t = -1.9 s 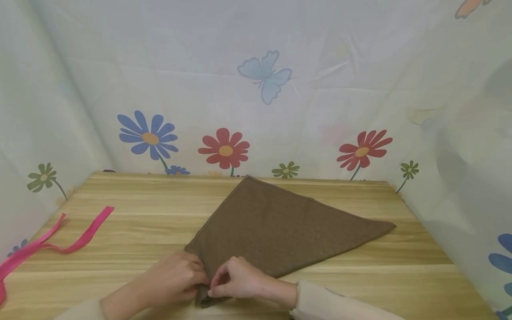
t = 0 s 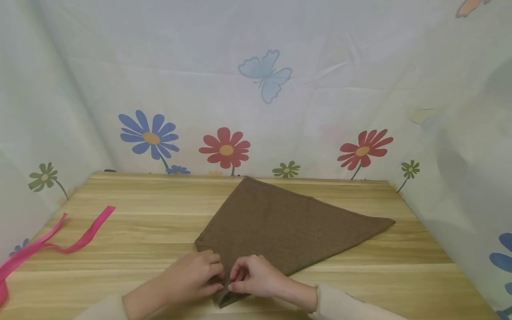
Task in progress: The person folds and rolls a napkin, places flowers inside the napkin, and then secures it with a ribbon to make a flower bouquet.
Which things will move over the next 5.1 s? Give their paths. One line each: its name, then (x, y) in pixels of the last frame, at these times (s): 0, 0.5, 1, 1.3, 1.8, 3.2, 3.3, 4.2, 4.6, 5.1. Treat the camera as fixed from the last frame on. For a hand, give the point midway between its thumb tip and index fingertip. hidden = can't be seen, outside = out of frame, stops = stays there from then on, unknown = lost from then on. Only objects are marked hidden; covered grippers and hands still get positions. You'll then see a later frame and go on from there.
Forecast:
left hand: (217, 280) (221, 282) (213, 277) (216, 276) (224, 273) (233, 273) (231, 273) (232, 264) (235, 264) (236, 264)
right hand: (227, 282) (227, 283) (227, 285) (228, 283) (231, 280) (241, 281) (241, 281) (241, 280) (242, 279) (247, 277)

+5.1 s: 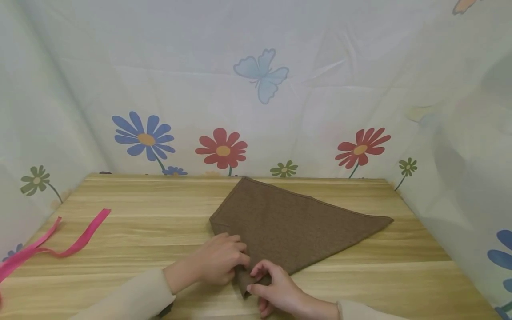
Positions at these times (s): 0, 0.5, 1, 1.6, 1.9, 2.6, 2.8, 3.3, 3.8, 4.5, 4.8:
brown cloth napkin: (281, 230) (283, 229) (284, 229) (285, 228) (285, 229) (285, 228) (286, 228) (286, 228) (288, 227) (291, 225) (293, 224)
left hand: (234, 265) (241, 258) (248, 253) (247, 262) (246, 262) (246, 259) (245, 258) (246, 256) (251, 253) (265, 250) (269, 243)
right hand: (245, 278) (251, 273) (254, 270) (255, 269) (255, 270) (257, 270) (258, 270) (259, 269) (263, 266) (271, 263) (275, 262)

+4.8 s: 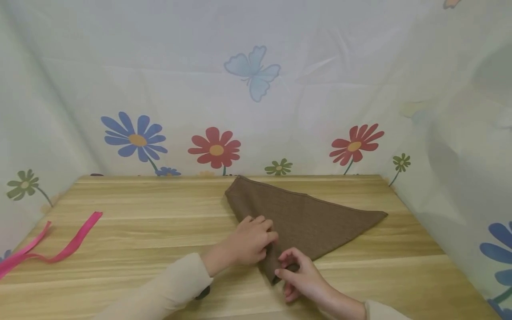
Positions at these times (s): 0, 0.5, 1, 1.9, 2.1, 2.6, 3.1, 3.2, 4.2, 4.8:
left hand: (264, 243) (260, 251) (257, 250) (258, 249) (257, 253) (270, 252) (276, 247) (275, 250) (275, 255) (275, 250)
right hand: (271, 262) (270, 262) (273, 263) (275, 261) (277, 263) (287, 265) (287, 265) (288, 264) (291, 264) (293, 261)

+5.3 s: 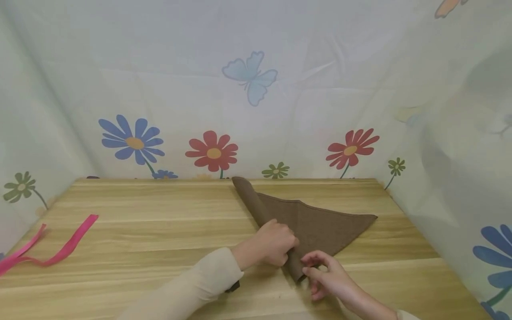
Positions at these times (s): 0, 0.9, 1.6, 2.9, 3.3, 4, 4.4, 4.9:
brown cloth napkin: (294, 226) (297, 225) (295, 224) (282, 229) (277, 232) (282, 230) stops
left hand: (278, 248) (291, 238) (286, 246) (283, 255) (286, 258) (294, 240) (294, 249) (292, 248)
right hand: (296, 261) (301, 257) (302, 257) (305, 260) (306, 259) (312, 254) stops

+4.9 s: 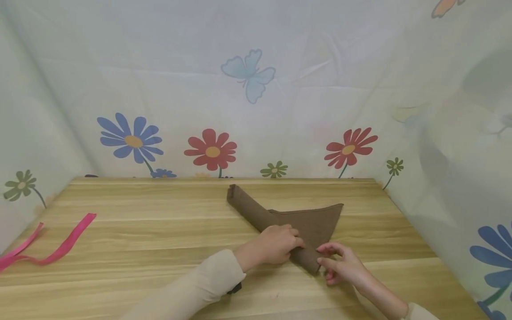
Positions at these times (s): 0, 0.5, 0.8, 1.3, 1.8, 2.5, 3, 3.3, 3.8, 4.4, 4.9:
brown cloth napkin: (281, 229) (281, 228) (280, 229) (263, 237) (257, 237) (257, 233) (258, 233) (257, 232) (258, 231) (258, 230) (248, 234)
left hand: (290, 247) (290, 247) (290, 245) (278, 253) (278, 247) (279, 238) (279, 247) (278, 246) (278, 244) (278, 245) (275, 249)
right hand: (311, 252) (310, 253) (309, 253) (299, 260) (297, 257) (298, 251) (298, 249) (298, 248) (299, 246) (299, 246) (297, 253)

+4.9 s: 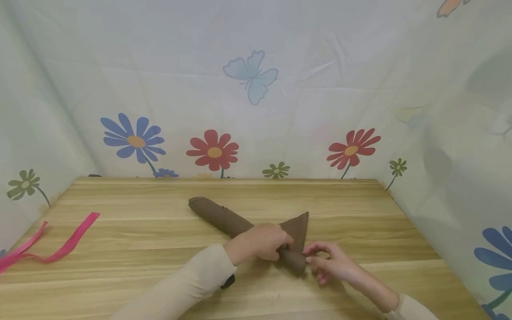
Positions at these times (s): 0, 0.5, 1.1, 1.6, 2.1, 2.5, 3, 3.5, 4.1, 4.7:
brown cloth napkin: (250, 235) (242, 237) (244, 235) (244, 234) (245, 233) (247, 233) (249, 232) (244, 237) (240, 241) (243, 237)
left hand: (277, 250) (273, 246) (274, 240) (273, 239) (270, 245) (269, 245) (269, 244) (267, 247) (266, 247) (269, 238)
right hand: (299, 254) (294, 254) (292, 251) (292, 249) (293, 248) (293, 248) (294, 247) (293, 251) (290, 254) (290, 249)

